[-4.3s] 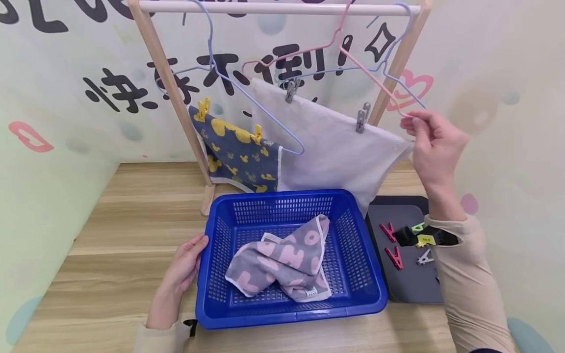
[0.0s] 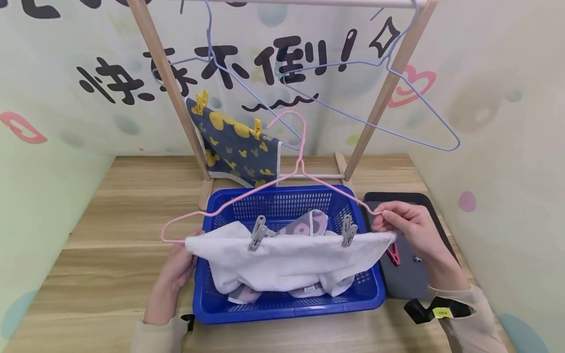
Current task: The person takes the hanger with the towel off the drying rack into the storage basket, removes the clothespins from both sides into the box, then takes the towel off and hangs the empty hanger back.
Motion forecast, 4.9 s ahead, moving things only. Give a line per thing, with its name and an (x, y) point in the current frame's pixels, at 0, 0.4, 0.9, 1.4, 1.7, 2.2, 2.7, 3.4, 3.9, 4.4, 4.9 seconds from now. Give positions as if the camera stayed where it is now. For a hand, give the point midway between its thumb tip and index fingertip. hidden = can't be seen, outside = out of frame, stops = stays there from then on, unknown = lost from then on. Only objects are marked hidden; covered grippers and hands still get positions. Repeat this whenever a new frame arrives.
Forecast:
pink wire hanger: (299, 174) (296, 193) (294, 203) (295, 198) (294, 198) (291, 199) (293, 202) (293, 204) (292, 206) (292, 201) (292, 201)
gray clothespin: (348, 231) (345, 246) (342, 253) (340, 248) (340, 248) (337, 248) (339, 253) (341, 255) (343, 248) (391, 219) (412, 245)
gray clothespin: (258, 233) (261, 250) (260, 256) (261, 250) stops
right hand: (377, 214) (372, 229) (368, 236) (368, 232) (367, 232) (364, 228) (341, 237) (336, 244) (344, 236) (393, 211) (406, 237)

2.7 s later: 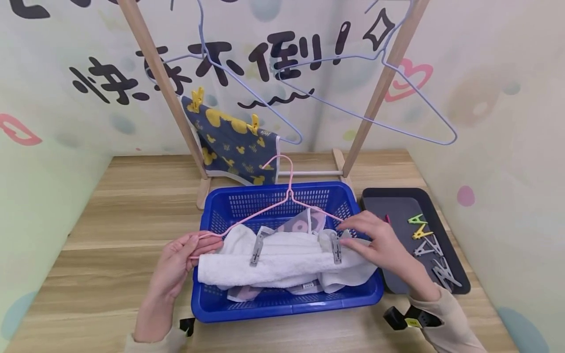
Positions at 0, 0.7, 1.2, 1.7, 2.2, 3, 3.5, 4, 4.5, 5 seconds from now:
white towel: (288, 261) (287, 260) (287, 261) (290, 259) (290, 260) (290, 260) (290, 259) (287, 265) (283, 271) (282, 271)
gray clothespin: (336, 249) (339, 251) (341, 245) (388, 215) (411, 240) (405, 249) stops
right hand: (339, 234) (334, 241) (342, 233) (391, 206) (405, 232) (402, 233) (354, 204) (263, 241) (256, 246) (256, 243)

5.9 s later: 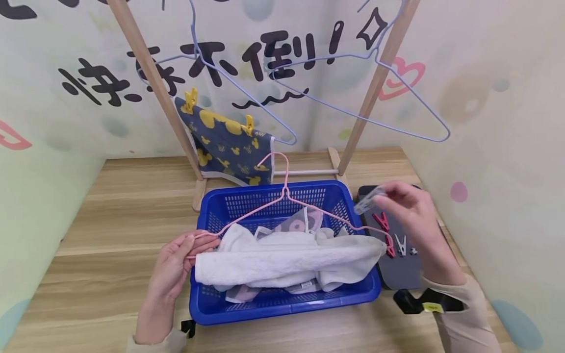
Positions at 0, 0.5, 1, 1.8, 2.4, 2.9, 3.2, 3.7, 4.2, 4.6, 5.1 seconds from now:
gray clothespin: (369, 201) (414, 246) (415, 269) (409, 273) stops
left hand: (201, 233) (201, 233) (200, 233) (200, 233) (200, 233) (201, 234) (202, 234) (198, 231) (215, 240) (249, 257) (252, 257)
right hand: (371, 200) (411, 244) (412, 264) (408, 263) (356, 211) (326, 227) (326, 221) (328, 218) stops

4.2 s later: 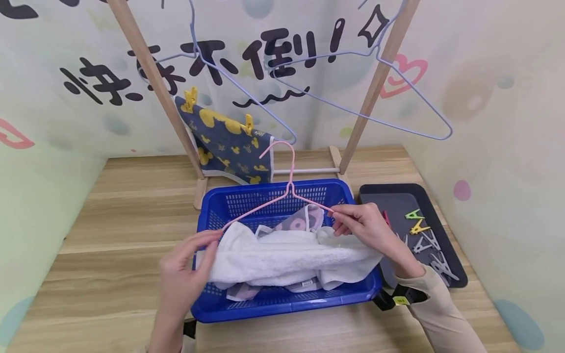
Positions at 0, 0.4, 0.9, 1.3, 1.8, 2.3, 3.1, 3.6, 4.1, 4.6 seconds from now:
pink wire hanger: (290, 193) (292, 191) (292, 195) (296, 190) (306, 186) (322, 177) (341, 160) (341, 158) (344, 156) (347, 152)
white towel: (290, 258) (292, 257) (292, 257) (292, 256) (294, 255) (297, 253) (290, 243) (283, 245) (274, 246) (276, 242)
left hand: (215, 239) (250, 256) (252, 256) (255, 262) (254, 282) (250, 291) (237, 295) (223, 302) (210, 317) (214, 287)
right hand: (330, 216) (333, 215) (332, 217) (334, 214) (345, 206) (356, 198) (369, 184) (369, 180) (371, 179) (372, 176)

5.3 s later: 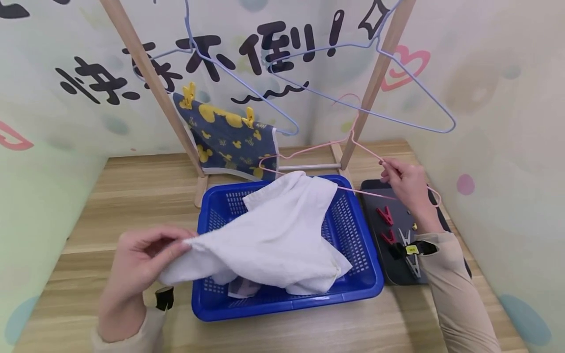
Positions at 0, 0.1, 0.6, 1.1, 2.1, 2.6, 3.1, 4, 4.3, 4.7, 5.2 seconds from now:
pink wire hanger: (350, 140) (351, 140) (352, 143) (357, 141) (399, 155) (417, 160) (424, 160) (400, 173) (391, 129) (351, 47) (342, 40)
white towel: (274, 238) (273, 236) (289, 238) (288, 239) (289, 239) (293, 237) (285, 247) (290, 246) (289, 246) (283, 247) (277, 247)
left hand: (192, 244) (202, 231) (256, 242) (259, 258) (250, 273) (234, 285) (241, 273) (251, 258) (249, 266) (245, 255) (196, 223)
right hand: (380, 163) (381, 163) (384, 163) (389, 164) (422, 188) (434, 196) (437, 199) (425, 212) (418, 170) (384, 92) (371, 78)

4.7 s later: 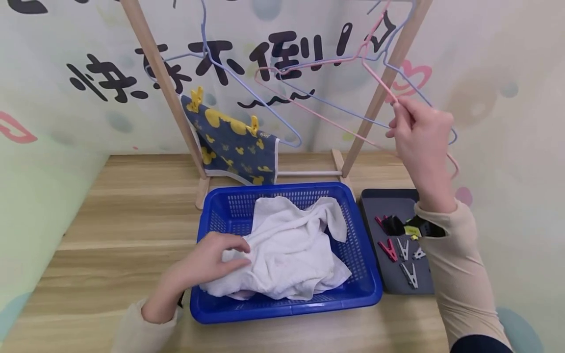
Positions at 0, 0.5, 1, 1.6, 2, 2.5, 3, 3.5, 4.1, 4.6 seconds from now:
pink wire hanger: (361, 59) (352, 52) (342, 59) (339, 64) stops
blue wire hanger: (206, 55) (206, 55) (206, 55) (206, 55) (206, 55) (206, 55) (206, 55) (211, 55) (259, 20) (314, 65)
dark blue towel with yellow pattern: (230, 143) (230, 143) (230, 143) (230, 143) (230, 143) (230, 143) (230, 143) (240, 145) (268, 132) (294, 160)
yellow clothespin: (196, 99) (196, 99) (196, 99) (196, 99) (196, 99) (196, 99) (194, 98) (201, 102) (228, 77) (257, 122)
yellow clothespin: (254, 126) (254, 126) (254, 126) (254, 126) (254, 126) (254, 126) (252, 126) (261, 122) (305, 108) (347, 161)
left hand: (247, 256) (199, 223) (196, 225) (202, 227) (207, 230) stops
right hand: (391, 103) (378, 89) (369, 95) (365, 103) (365, 103) (322, 114) (280, 125) (284, 114) (342, 103) (390, 151)

